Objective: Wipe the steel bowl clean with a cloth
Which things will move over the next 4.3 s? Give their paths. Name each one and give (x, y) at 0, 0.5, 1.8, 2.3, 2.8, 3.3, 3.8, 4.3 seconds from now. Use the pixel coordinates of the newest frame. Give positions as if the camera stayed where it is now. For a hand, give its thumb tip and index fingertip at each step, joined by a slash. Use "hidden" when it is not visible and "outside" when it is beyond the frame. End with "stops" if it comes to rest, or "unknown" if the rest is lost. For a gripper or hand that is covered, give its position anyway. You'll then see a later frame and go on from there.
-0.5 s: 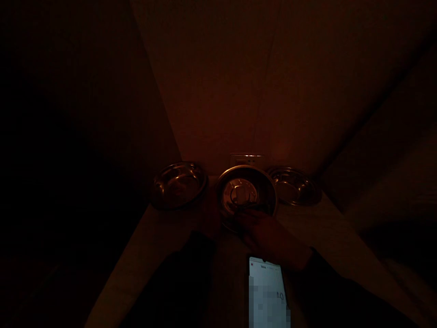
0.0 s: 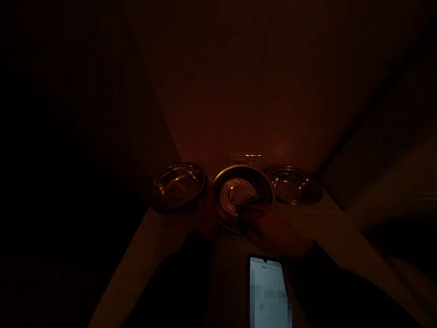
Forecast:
deep steel bowl: (243, 197) (246, 196) (247, 199) (251, 200) (250, 200) (250, 198) (251, 200) (252, 201)
dark cloth: (246, 213) (244, 213) (243, 210) (242, 212) (241, 214) (238, 210) (238, 210) (240, 214)
left hand: (209, 186)/(219, 189) (217, 189)/(225, 187) (219, 196)/(224, 190) (218, 192)/(230, 191) (217, 190)/(231, 192) (219, 193)/(228, 190) unknown
right hand: (247, 228)/(240, 222) (247, 228)/(237, 220) (241, 218)/(236, 212) (244, 226)/(236, 216) (244, 225)/(235, 217) (240, 221)/(232, 213) (238, 223)/(230, 218) (240, 223)/(234, 220)

